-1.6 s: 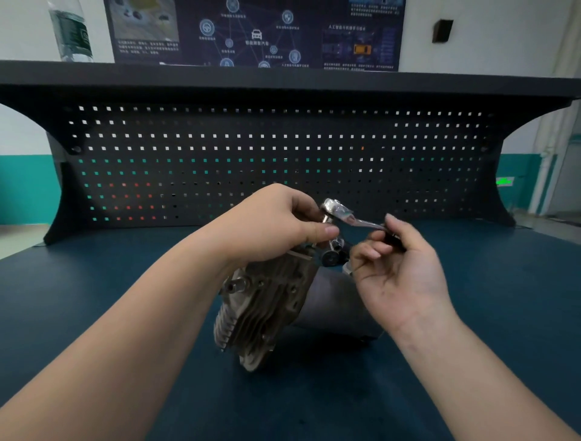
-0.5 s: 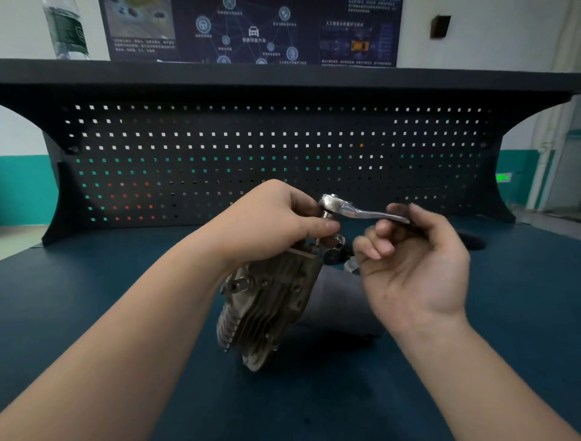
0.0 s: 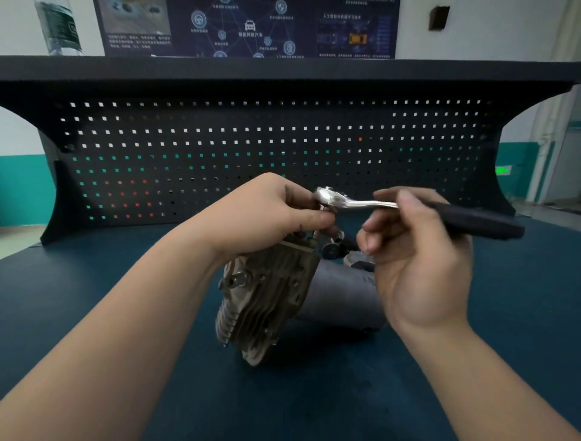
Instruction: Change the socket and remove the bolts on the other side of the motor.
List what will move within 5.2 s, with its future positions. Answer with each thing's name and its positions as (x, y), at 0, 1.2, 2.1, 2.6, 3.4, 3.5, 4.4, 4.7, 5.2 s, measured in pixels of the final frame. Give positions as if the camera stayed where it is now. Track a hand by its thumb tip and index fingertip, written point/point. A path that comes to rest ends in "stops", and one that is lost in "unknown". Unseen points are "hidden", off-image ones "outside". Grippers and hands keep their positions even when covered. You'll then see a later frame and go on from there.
chrome ratchet wrench with black handle: (409, 209) (411, 211) (456, 198) (397, 229) (398, 199) (417, 228) (424, 210) (405, 216) (356, 182)
grey motor with finned metal housing: (289, 289) (289, 288) (288, 290) (289, 289) (284, 294) (284, 294) (286, 300) (269, 317) (263, 305)
small metal bolt: hidden hidden hidden hidden (355, 219) (386, 237) hidden hidden hidden
left hand: (336, 219)/(341, 226) (335, 223)/(338, 229) (335, 244)/(336, 241) (339, 222)/(319, 233) (345, 219)/(312, 215) (339, 219)/(308, 234) (327, 242)/(314, 241) (339, 243)/(284, 256) (307, 268)/(324, 241)
right hand: (393, 190)/(380, 196) (396, 188)/(370, 199) (456, 178)/(426, 187) (389, 179)/(387, 228) (352, 215)/(360, 219) (386, 235)/(391, 243) (416, 180)/(393, 211) (420, 179)/(388, 208) (350, 166)/(347, 178)

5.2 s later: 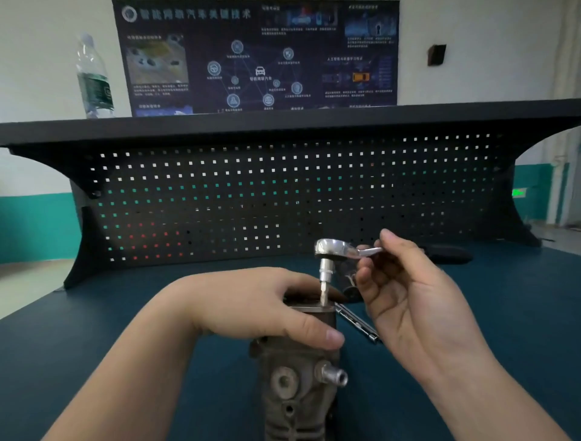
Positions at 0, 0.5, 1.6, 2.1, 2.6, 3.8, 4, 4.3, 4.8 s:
chrome ratchet wrench with black handle: (386, 249) (384, 246) (353, 258) (358, 255) (358, 250) (356, 252) (411, 239) (406, 231) (372, 251)
small metal bolt: (324, 307) (324, 307) (324, 307) (322, 304) (322, 304) (316, 306) (323, 306) (337, 308) (324, 307)
left hand: (343, 346)/(354, 304) (344, 344)/(347, 306) (338, 264)/(349, 293) (331, 259)/(348, 291) (332, 260)/(351, 293) (333, 284)/(333, 292) (336, 291)/(332, 292) (343, 276)/(354, 284) (342, 267)/(345, 282)
right hand: (378, 231)/(378, 248) (373, 226)/(378, 242) (350, 249)/(354, 250) (352, 242)/(347, 241) (361, 237)/(358, 239) (364, 231)/(349, 240) (409, 209)/(423, 231) (400, 219)/(415, 231) (374, 238)/(391, 254)

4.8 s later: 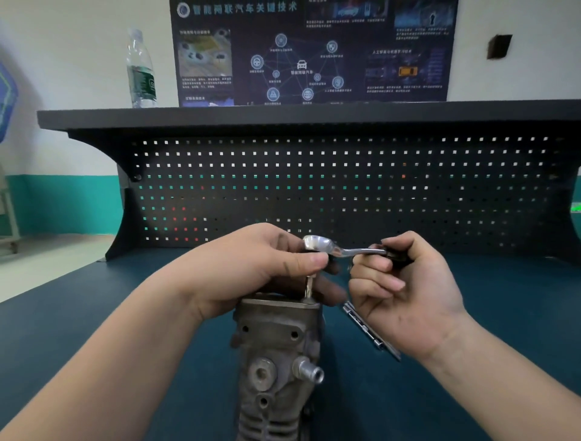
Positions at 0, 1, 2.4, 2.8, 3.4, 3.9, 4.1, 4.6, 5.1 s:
chrome ratchet wrench with black handle: (372, 252) (360, 256) (416, 228) (378, 240) (394, 231) (395, 223) (409, 228) (394, 227) (365, 245)
grey motor with finned metal housing: (274, 373) (272, 387) (286, 390) (271, 388) (271, 391) (270, 393) (276, 393) (269, 392) (268, 391)
small metal bolt: (308, 301) (302, 300) (325, 334) (302, 300) (297, 328) (298, 316) (308, 327) (296, 316) (302, 300)
left hand: (332, 264)/(338, 280) (321, 268)/(331, 286) (347, 271)/(353, 284) (320, 259)/(335, 289) (317, 277)/(325, 290) (330, 280)/(330, 290) (334, 278)/(341, 290) (328, 275)/(326, 290) (322, 274)/(328, 285)
right hand: (377, 239)/(391, 257) (361, 247)/(372, 266) (395, 194)/(402, 230) (369, 227)/(375, 244) (369, 193)/(366, 239) (381, 190)/(369, 232) (382, 188)/(369, 238) (388, 190)/(393, 233) (370, 234)/(375, 248)

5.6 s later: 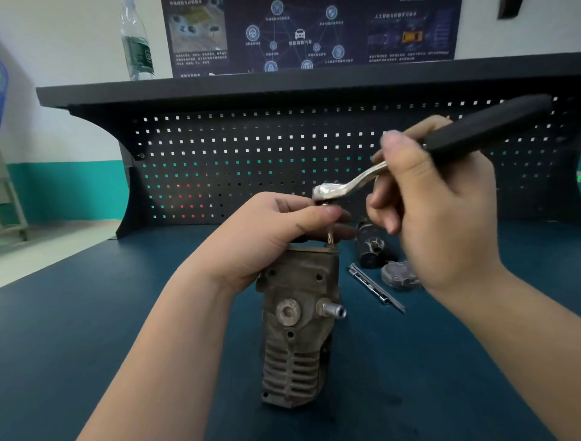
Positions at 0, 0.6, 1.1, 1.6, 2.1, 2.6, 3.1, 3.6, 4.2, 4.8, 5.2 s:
chrome ratchet wrench with black handle: (409, 156) (371, 175) (390, 198) (437, 162) (399, 161) (375, 185) (393, 168) (372, 160) (356, 195) (385, 169) (395, 161)
grey motor with finned metal housing: (297, 324) (300, 325) (301, 325) (309, 327) (293, 324) (291, 323) (293, 322) (299, 324) (288, 320) stops
small metal bolt: (330, 246) (337, 245) (330, 247) (349, 252) (320, 243) (313, 243) (315, 243) (333, 244) (317, 244) stops
left hand: (345, 216)/(352, 225) (350, 224)/(353, 228) (355, 221)/(347, 241) (364, 224)/(368, 234) (345, 225)/(335, 242) (334, 213)/(330, 241) (337, 219)/(338, 232) (346, 226)/(344, 238) (332, 202)/(342, 240) (329, 208)/(346, 233) (338, 219)/(340, 239)
right hand: (387, 131)/(391, 169) (338, 167)/(353, 186) (394, 182)/(388, 193) (416, 139)/(405, 175) (380, 134)/(387, 176) (369, 169)/(371, 185) (376, 152)/(385, 173) (342, 148)/(360, 172) (362, 182)/(370, 194) (376, 155)/(388, 174) (357, 149)/(376, 173)

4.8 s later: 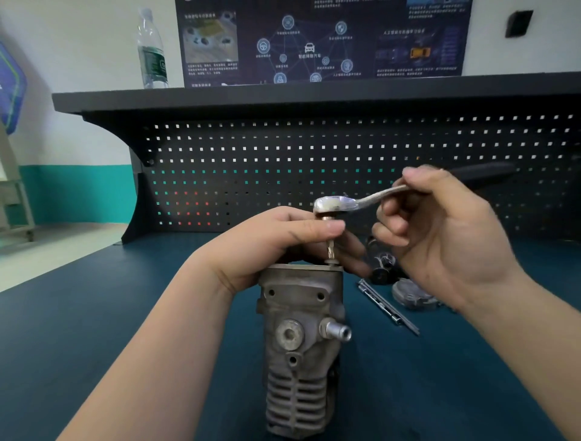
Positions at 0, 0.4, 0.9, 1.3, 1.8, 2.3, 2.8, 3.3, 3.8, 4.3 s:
chrome ratchet wrench with black handle: (409, 187) (427, 181) (392, 209) (413, 190) (436, 179) (446, 185) (404, 199) (382, 218) (420, 194) (429, 195)
left hand: (347, 227)/(366, 253) (357, 239)/(359, 259) (345, 236)/(349, 260) (354, 238)/(362, 253) (352, 238)/(362, 250) (345, 239)/(359, 254) (344, 236)/(357, 251) (348, 230)/(360, 251) (343, 229)/(364, 247) (344, 229)/(366, 247)
right hand: (399, 172)/(412, 193) (386, 168)/(404, 193) (396, 197)/(401, 213) (401, 179)/(407, 195) (397, 169)/(402, 193) (405, 169)/(406, 204) (410, 185)/(413, 200) (395, 205)/(388, 211) (416, 178)/(401, 198) (383, 156)/(371, 193)

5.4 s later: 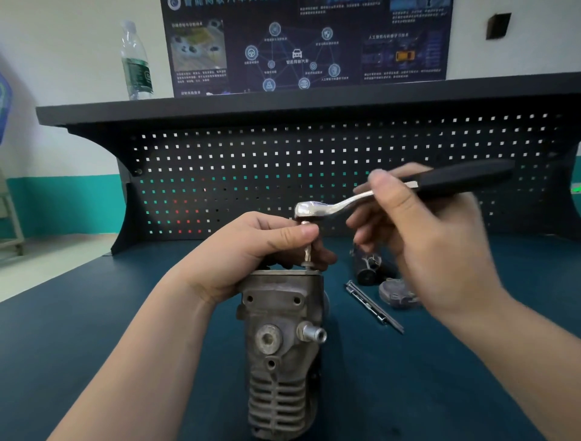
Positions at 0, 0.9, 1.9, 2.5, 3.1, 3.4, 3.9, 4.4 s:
chrome ratchet wrench with black handle: (395, 189) (377, 212) (379, 203) (378, 190) (343, 218) (333, 224) (324, 214) (359, 177)
grey motor with finned metal housing: (281, 352) (292, 354) (288, 350) (294, 353) (288, 351) stops
small metal bolt: (308, 266) (326, 269) (319, 266) (315, 265) (312, 266) (310, 267) (317, 268) (316, 261)
left hand: (318, 235)/(328, 253) (334, 236)/(350, 257) (328, 247)/(331, 261) (329, 234)/(334, 268) (318, 225)/(340, 255) (325, 227)/(332, 261) (321, 226)/(346, 248) (336, 233)/(340, 251)
right hand: (368, 176)/(363, 205) (375, 202)/(367, 211) (343, 193)/(348, 218) (371, 183)/(360, 198) (350, 204)/(348, 214) (344, 207)/(334, 222) (316, 206)/(326, 215) (334, 160)/(352, 184)

